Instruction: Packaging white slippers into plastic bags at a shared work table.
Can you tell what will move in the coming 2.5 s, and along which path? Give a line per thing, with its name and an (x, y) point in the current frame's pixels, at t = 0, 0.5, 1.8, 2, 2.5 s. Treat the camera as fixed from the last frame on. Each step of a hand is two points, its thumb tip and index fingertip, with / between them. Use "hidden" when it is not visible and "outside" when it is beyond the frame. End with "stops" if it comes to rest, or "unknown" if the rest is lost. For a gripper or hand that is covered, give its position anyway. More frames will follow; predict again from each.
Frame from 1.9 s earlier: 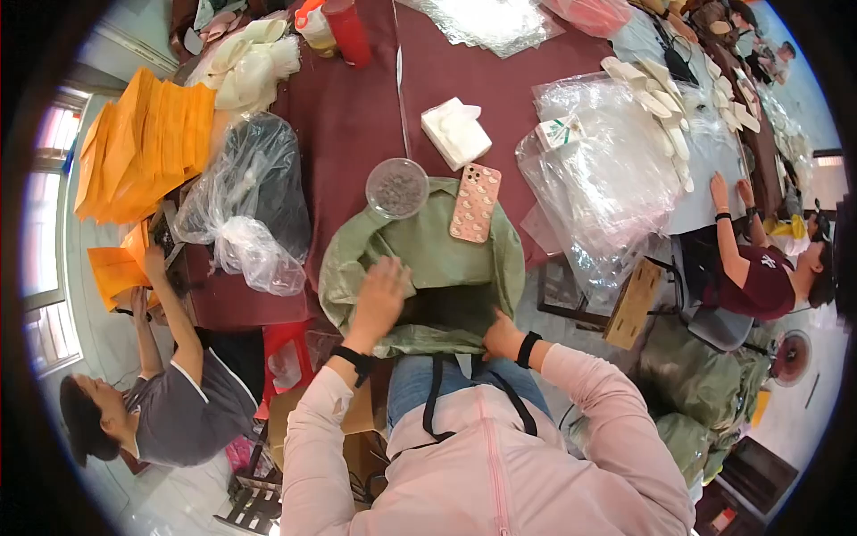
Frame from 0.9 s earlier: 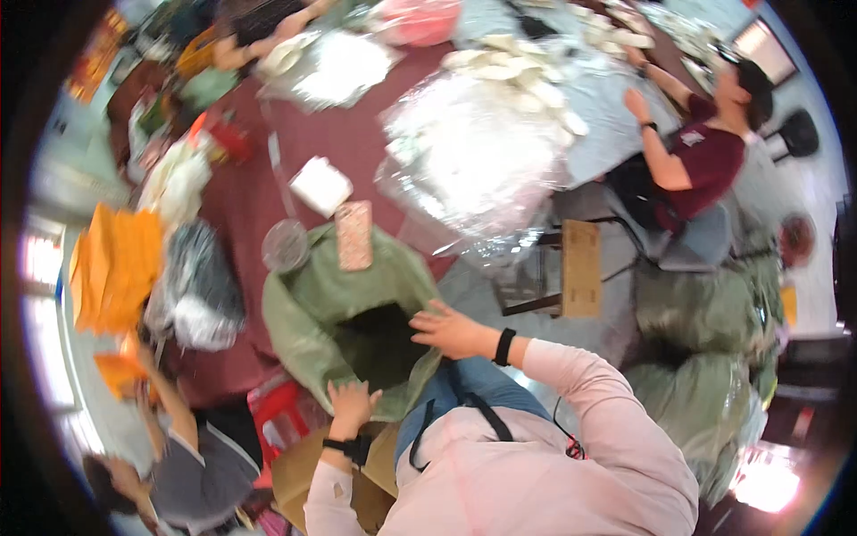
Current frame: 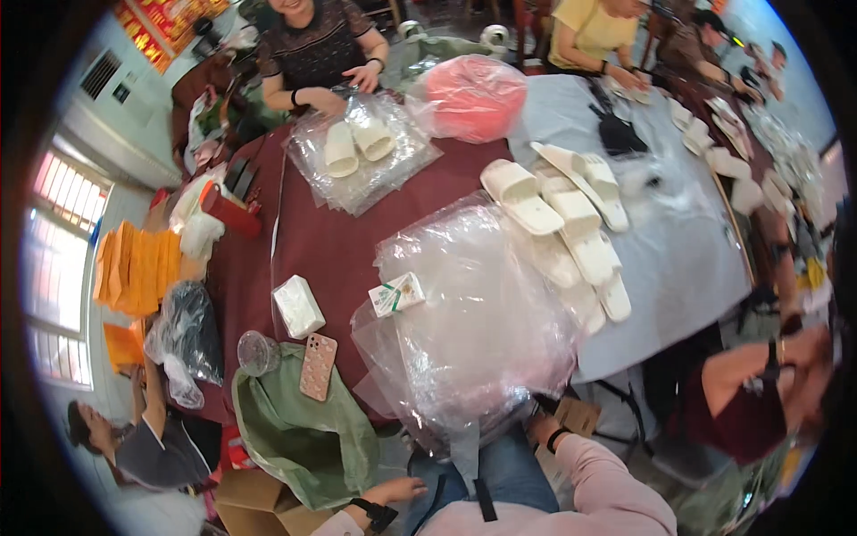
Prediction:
left hand: (427, 490)/(425, 485) (447, 492)/(438, 486) (367, 385)/(371, 379) (346, 366)/(353, 360) (326, 323)/(338, 322)
right hand: (532, 427)/(533, 422) (507, 438)/(507, 433) (561, 429)/(560, 416) (558, 418)/(557, 408) (556, 418)/(557, 418)

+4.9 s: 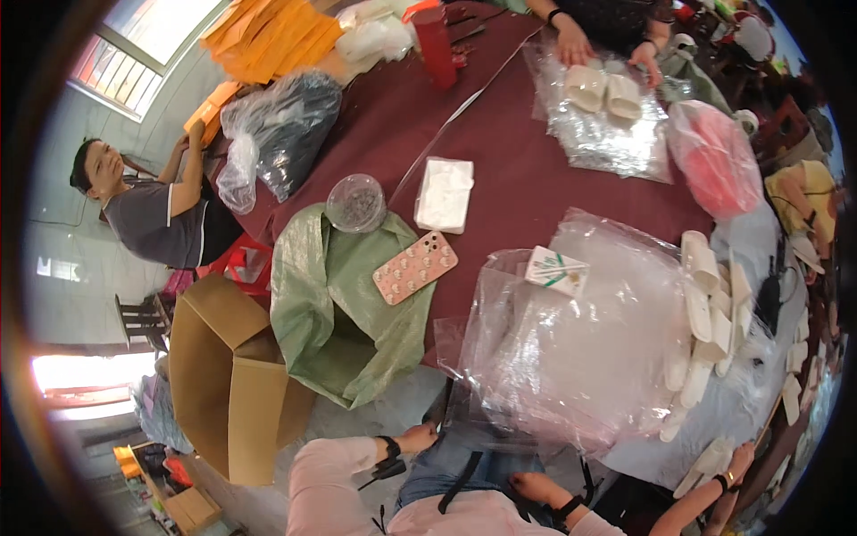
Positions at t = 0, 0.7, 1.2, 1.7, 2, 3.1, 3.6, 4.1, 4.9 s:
small white and green box: (557, 272) (557, 272) (557, 272) (557, 272) (549, 267) (636, 332) (622, 341) (628, 332) (592, 328)
stack of clear plastic bags: (576, 335) (576, 335) (576, 335) (576, 335) (578, 347) (571, 339) (559, 348) (565, 338) (536, 339)
left hand: (438, 441)/(438, 437) (445, 435)/(445, 422) (404, 410)/(410, 406) (488, 361)/(489, 340) (530, 319)/(512, 286) (543, 296)/(524, 266) (518, 307)/(517, 290) (555, 295)/(525, 251) (497, 294)/(479, 280)
right hand: (510, 485)/(512, 483) (510, 479)/(518, 472) (492, 464)/(493, 453) (542, 454)/(542, 435) (551, 288)/(567, 251) (620, 343)/(645, 342) (609, 354)/(619, 342) (619, 343)/(636, 336) (579, 340)/(605, 321)

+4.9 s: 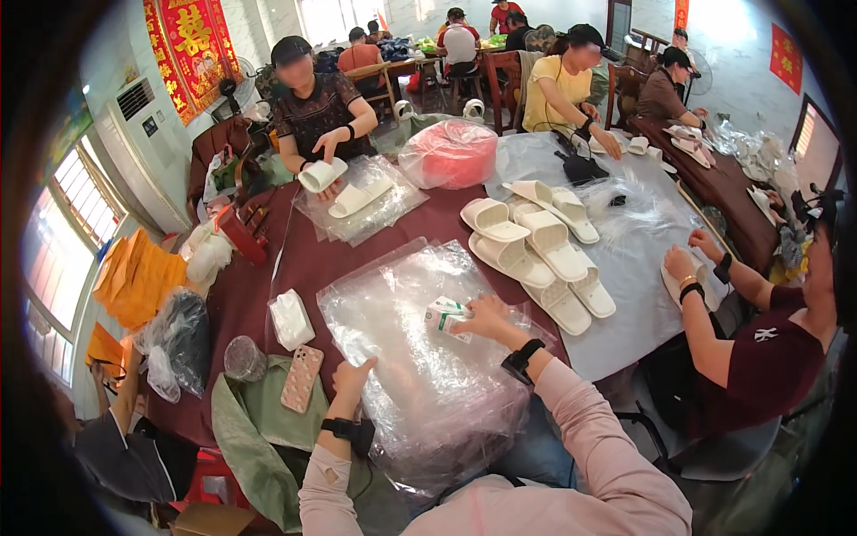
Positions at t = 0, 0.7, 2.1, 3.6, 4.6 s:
small white and green box: (449, 318) (435, 296) (349, 279) stops
stack of clear plastic bags: (422, 362) (435, 348) (451, 335) (429, 313) (429, 313)
single clear plastic bag: hidden hidden hidden (458, 396) (497, 418)
left hand: (372, 358)/(359, 363) (390, 342)/(367, 332) (399, 373)/(381, 348) (431, 404)/(419, 373) (463, 403)/(464, 365)
right hand: (451, 334)/(465, 310) (452, 314)/(454, 281) (474, 371)/(473, 343) (483, 437)/(489, 430) (564, 442)/(555, 439)

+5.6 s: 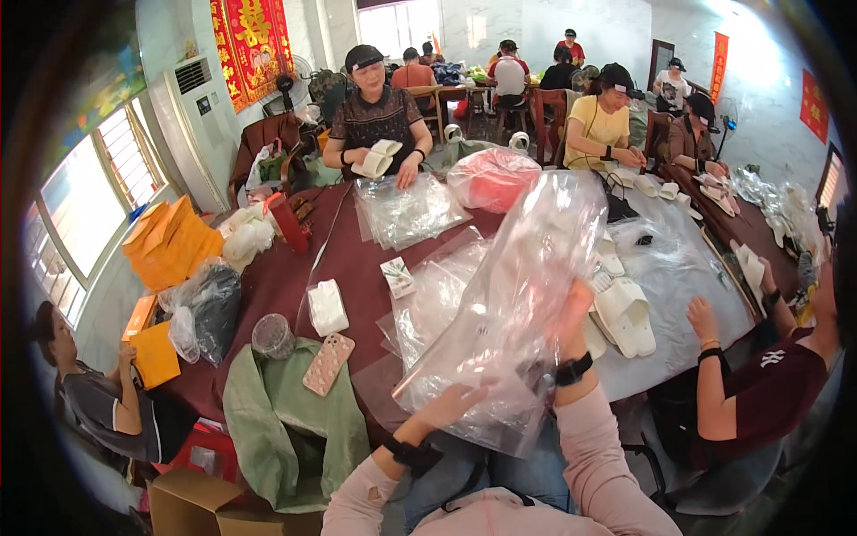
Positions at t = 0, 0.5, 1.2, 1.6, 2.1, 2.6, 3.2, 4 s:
single clear plastic bag: (506, 308) (445, 328) (498, 401) (514, 383) (477, 369) (398, 418) (377, 389) (383, 403)
left hand: (486, 405)/(495, 377) (388, 316)/(418, 297) (369, 380)/(388, 357) (423, 362)/(431, 341) (433, 410)/(443, 406) (427, 389)/(434, 372) (368, 364)/(365, 345) (314, 359)/(293, 351)
right hand: (571, 286)/(554, 255) (523, 377)/(518, 366) (529, 387)/(531, 385) (562, 347)/(565, 347) (546, 306)/(544, 291) (440, 355)/(424, 345) (467, 339)/(451, 323) (499, 417)/(440, 404)

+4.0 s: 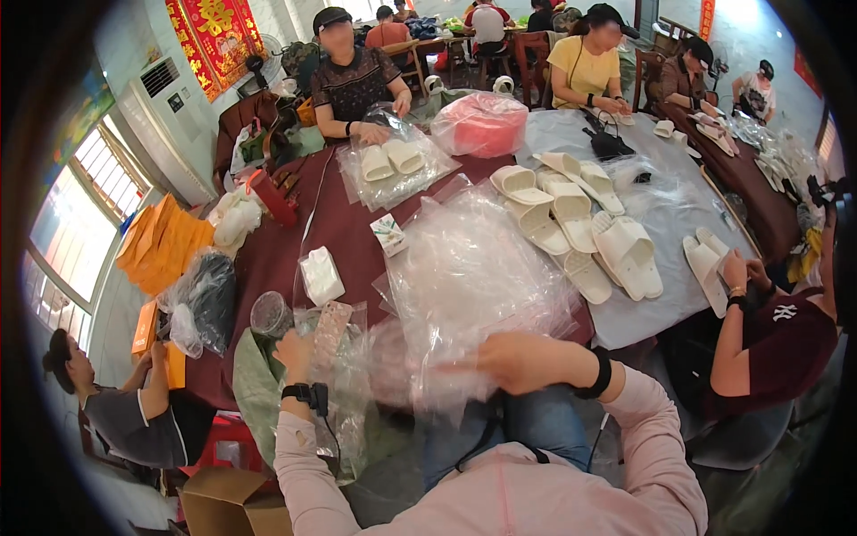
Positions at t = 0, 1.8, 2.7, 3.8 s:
single clear plastic bag: (388, 368) (435, 267) (471, 273) (474, 284)
left hand: (315, 333)/(294, 328) (379, 335)/(379, 276) (485, 310)/(467, 285) (424, 312)/(419, 296)
right hand: (504, 375)/(441, 367) (522, 278)/(523, 269) (525, 317)/(567, 280) (469, 313)/(459, 280)

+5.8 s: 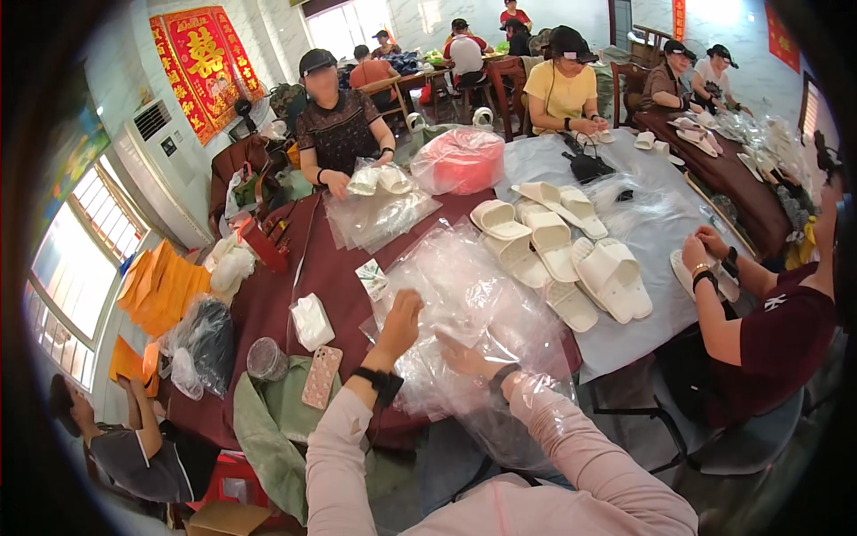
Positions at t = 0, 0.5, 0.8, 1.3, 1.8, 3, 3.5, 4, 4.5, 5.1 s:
small white and green box: (372, 279) (372, 279) (372, 279) (372, 279) (371, 275) (354, 256) (392, 278) stops
single clear plastic bag: (475, 355) (473, 362) (461, 365) (454, 338) (455, 331) stops
left hand: (419, 313)/(423, 305) (410, 358)/(421, 348) (414, 344)/(429, 331) (407, 297)/(397, 284) (386, 284)/(378, 281) (353, 253)/(350, 231) (404, 290)/(400, 271) (412, 331)/(385, 304) (405, 357)/(384, 333) (426, 384)/(412, 356)
right hand: (441, 356)/(434, 346) (454, 357)/(449, 330) (452, 332)/(454, 305) (496, 289)/(492, 281) (436, 319)/(436, 291) (435, 327)/(421, 293) (436, 284)/(439, 249) (495, 314)/(497, 283) (529, 321)/(542, 297) (614, 294)/(642, 298)

